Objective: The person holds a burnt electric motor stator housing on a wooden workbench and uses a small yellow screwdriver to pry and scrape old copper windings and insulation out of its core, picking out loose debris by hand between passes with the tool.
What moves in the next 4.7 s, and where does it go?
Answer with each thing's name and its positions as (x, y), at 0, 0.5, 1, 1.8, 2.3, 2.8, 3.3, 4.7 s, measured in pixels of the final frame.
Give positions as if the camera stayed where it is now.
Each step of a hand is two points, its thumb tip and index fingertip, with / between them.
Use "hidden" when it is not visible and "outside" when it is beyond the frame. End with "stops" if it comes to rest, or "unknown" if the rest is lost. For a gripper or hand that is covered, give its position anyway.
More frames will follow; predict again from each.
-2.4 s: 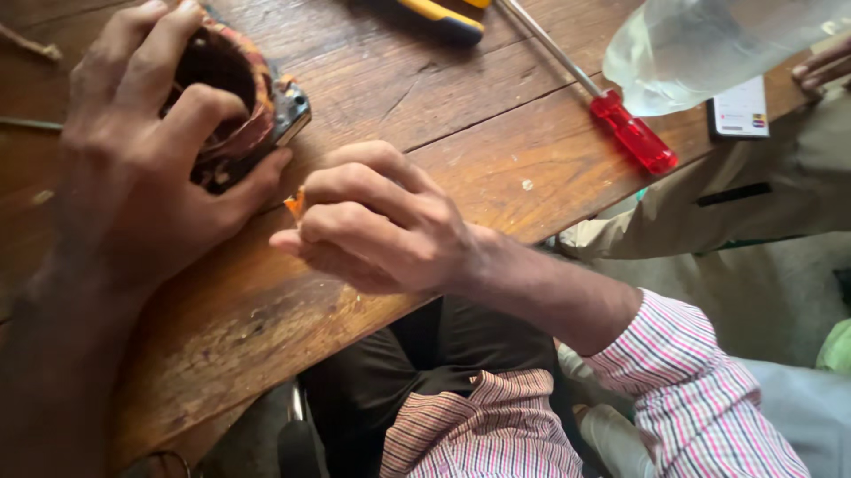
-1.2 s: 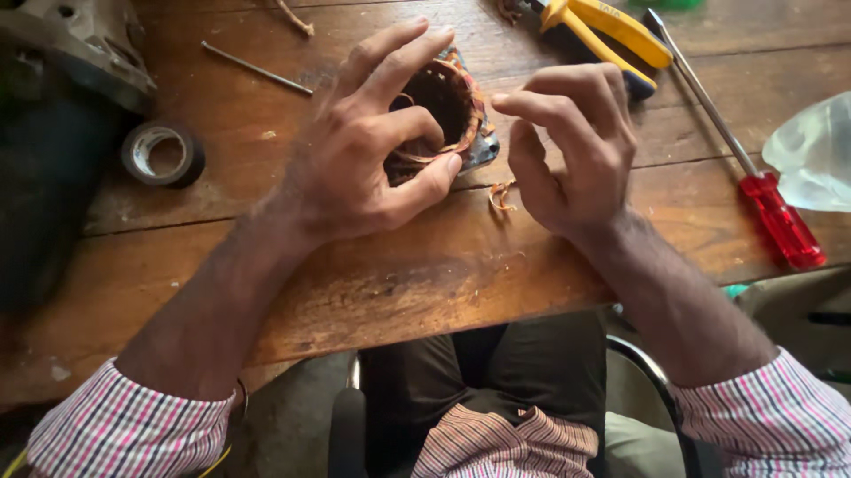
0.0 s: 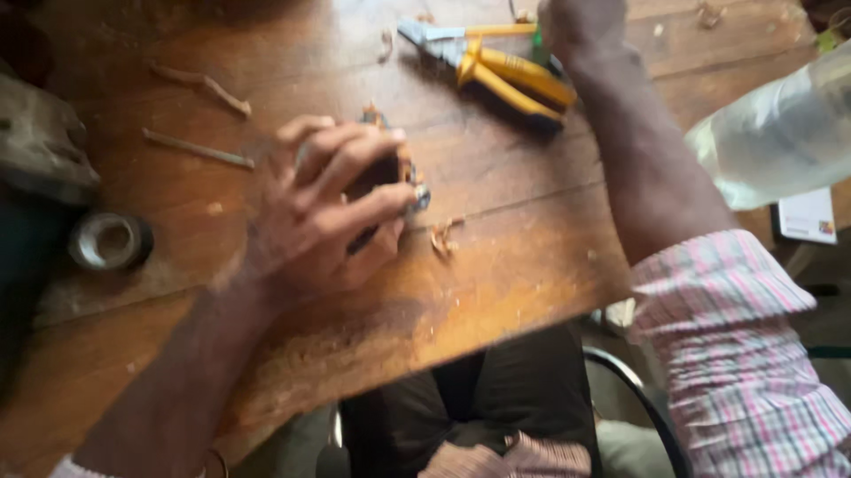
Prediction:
small yellow screwdriver: hidden hidden hidden (464, 134) (815, 264) (798, 189) (781, 152) (450, 156)
clear plastic water bottle: (785, 133) (785, 133) (785, 133) (785, 133) (785, 133) (760, 141) (695, 117) (647, 105)
left hand: (398, 223)/(408, 200) (398, 225)/(407, 204) (396, 226)/(400, 195) (403, 210)/(370, 143) (405, 211)/(371, 144) (402, 209)/(379, 143) (402, 211)/(375, 146) (416, 234)/(383, 148)

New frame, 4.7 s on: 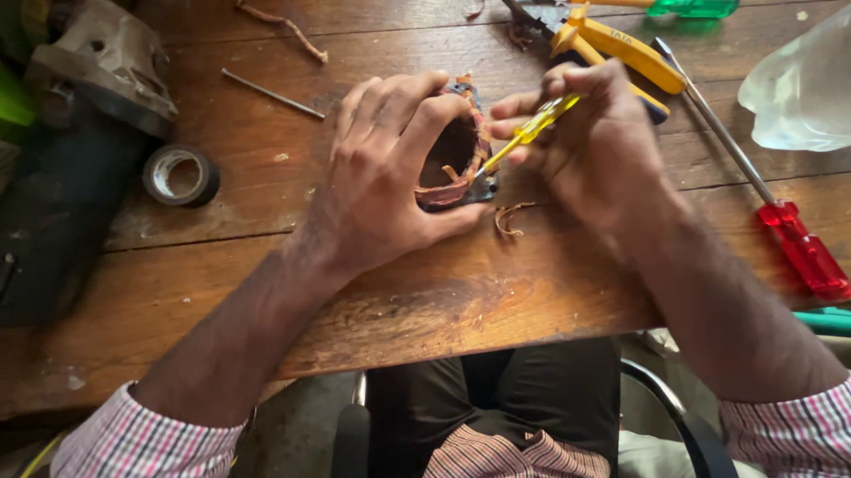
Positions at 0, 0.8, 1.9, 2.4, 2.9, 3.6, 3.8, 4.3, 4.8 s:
burnt motor stator: (452, 149) (422, 127) (425, 153) (432, 166) (432, 151) (436, 149) (439, 154) (445, 151) (464, 137)
small yellow screwdriver: (529, 130) (512, 130) (495, 166) (494, 178) (500, 161) (497, 159) (504, 161) (517, 149) (541, 133)
left hand: (480, 211)/(464, 108) (476, 190)/(421, 99) (460, 218)/(439, 137) (463, 228)/(442, 151) (466, 221)/(433, 157) (468, 213)/(432, 165) (469, 224)/(428, 171) (488, 220)/(438, 148) (498, 201)/(451, 154)
right hand: (578, 68)/(556, 89) (513, 146)/(506, 130) (486, 174)/(499, 168) (485, 193)/(501, 179) (482, 181)/(500, 156) (480, 167)/(506, 149) (482, 175)/(513, 148) (494, 160)/(528, 132) (519, 133)/(543, 118)

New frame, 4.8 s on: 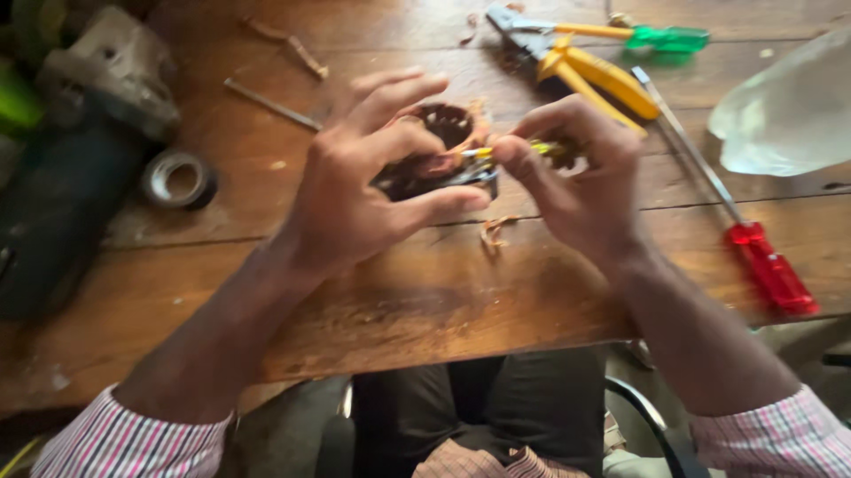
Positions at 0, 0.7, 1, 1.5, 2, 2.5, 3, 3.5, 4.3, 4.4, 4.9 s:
small yellow screwdriver: (519, 149) (523, 153) (521, 157) (493, 169) (516, 154) (536, 124) (558, 94) (569, 161) (554, 200) (595, 206) (588, 202)
left hand: (476, 210)/(433, 165) (470, 214)/(434, 183) (469, 216)/(433, 183) (472, 217)/(437, 180) (466, 205)/(428, 178) (466, 207)/(427, 169) (450, 187)/(432, 172) (456, 194)/(426, 168) stops
right hand: (498, 147)/(521, 134) (498, 157)/(523, 142) (499, 157)/(514, 150) (495, 159)/(508, 164) (506, 139)/(532, 134) (674, 36)/(709, 10) (536, 100)/(560, 79) (554, 146)/(572, 144) (546, 191)/(559, 172) (566, 186)/(548, 173) (561, 179)/(550, 166)

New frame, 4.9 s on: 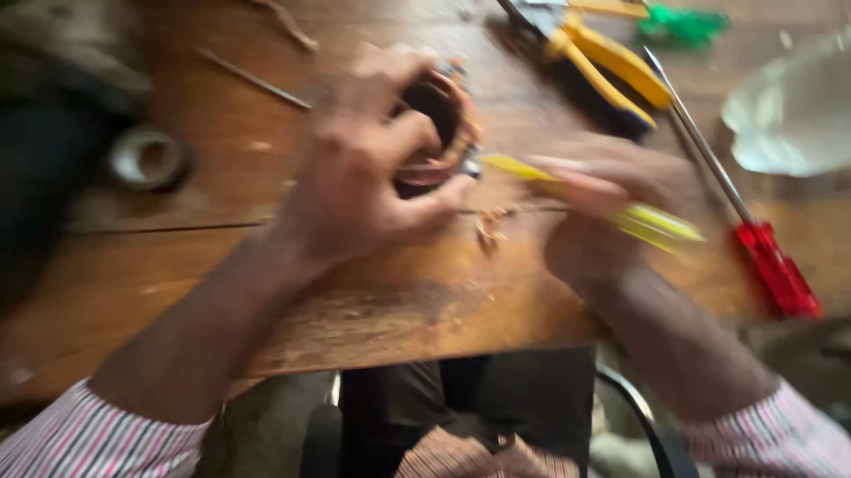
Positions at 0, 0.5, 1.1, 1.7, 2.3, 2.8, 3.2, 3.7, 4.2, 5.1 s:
burnt motor stator: (432, 130) (423, 134) (433, 131) (441, 122) (497, 106) (569, 71) (579, 73) (590, 76) (537, 85) (435, 104)
small yellow screwdriver: (598, 202) (542, 203) (530, 223) (533, 167) (573, 151) (718, 82) (665, 87) (606, 94) (547, 100) (582, 108)
left hand: (458, 185)/(420, 153) (453, 190)/(422, 146) (463, 186)/(434, 147) (475, 177)/(446, 119) (503, 144)/(485, 53) (569, 107)/outside (621, 83)/outside (596, 77)/outside unknown
right hand: (570, 176)/(557, 160) (512, 196)/(504, 170) (476, 217)/(501, 191) (502, 175)/(519, 139) (563, 160)/(578, 133) (699, 105)/(739, 44) (753, 94)/(775, 45) (713, 120)/(730, 70) (567, 159)/(568, 123) (539, 81)/(561, 68)

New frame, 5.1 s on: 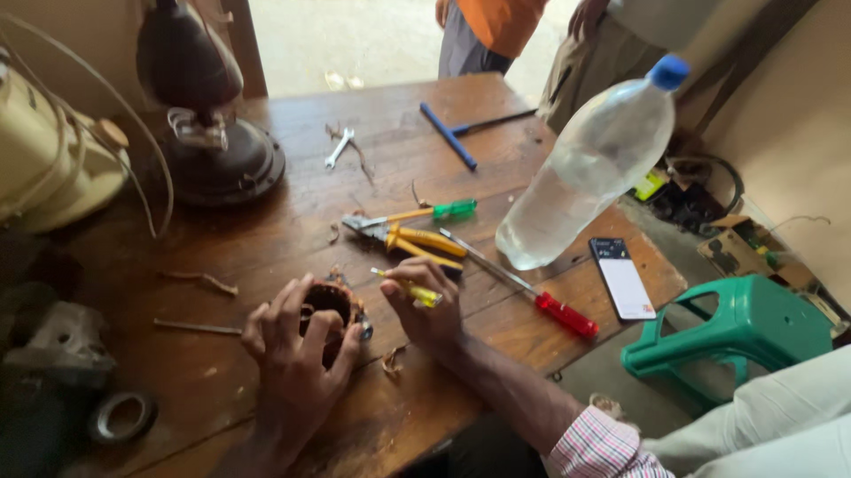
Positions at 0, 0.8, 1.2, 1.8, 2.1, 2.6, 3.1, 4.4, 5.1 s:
small yellow screwdriver: (410, 288) (400, 299) (405, 315) (397, 321) (401, 321) (406, 322) (413, 324) (408, 302) (389, 311)
left hand: (358, 334)/(335, 324) (354, 345)/(342, 330) (355, 343)/(340, 332) (356, 344)/(336, 332) (355, 344)/(335, 333) (356, 348)/(338, 327) (353, 348)/(338, 326) (353, 339)/(319, 299) (311, 323)/(303, 310)
right hand: (383, 283)/(392, 273) (379, 304)/(412, 282) (387, 318)/(416, 295) (382, 320)/(416, 295) (386, 321)/(418, 304) (389, 320)/(422, 307) (394, 316)/(431, 305) (389, 301)/(424, 289) (374, 319)/(403, 302)

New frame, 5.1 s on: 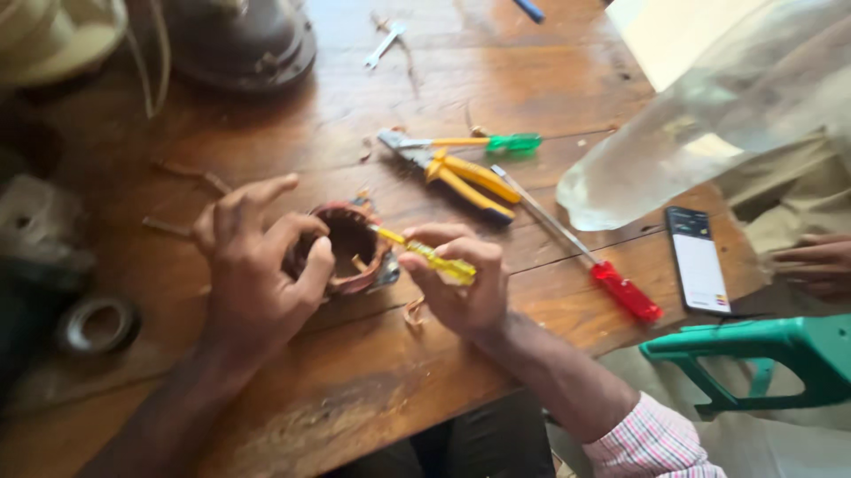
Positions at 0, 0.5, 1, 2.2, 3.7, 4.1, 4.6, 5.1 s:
small yellow screwdriver: (425, 252) (432, 252) (433, 251) (418, 262) (420, 266) (418, 263) (492, 265) hidden
thin strip of insulated wire: hidden hidden hidden (344, 255) (323, 249) (328, 250) (320, 230) (322, 234)
left hand: (327, 250)/(319, 233) (329, 246)/(323, 230) (325, 249)/(319, 240) (330, 250)/(327, 239) (330, 240)/(324, 226) (326, 245)/(330, 225) (318, 225)/(332, 226) (318, 226)/(330, 227)
right hand: (405, 259)/(447, 244) (408, 260)/(454, 243) (410, 262)/(456, 242) (392, 281)/(434, 253) (390, 285)/(431, 255) (390, 280)/(429, 251) (468, 266)/(501, 231) outside

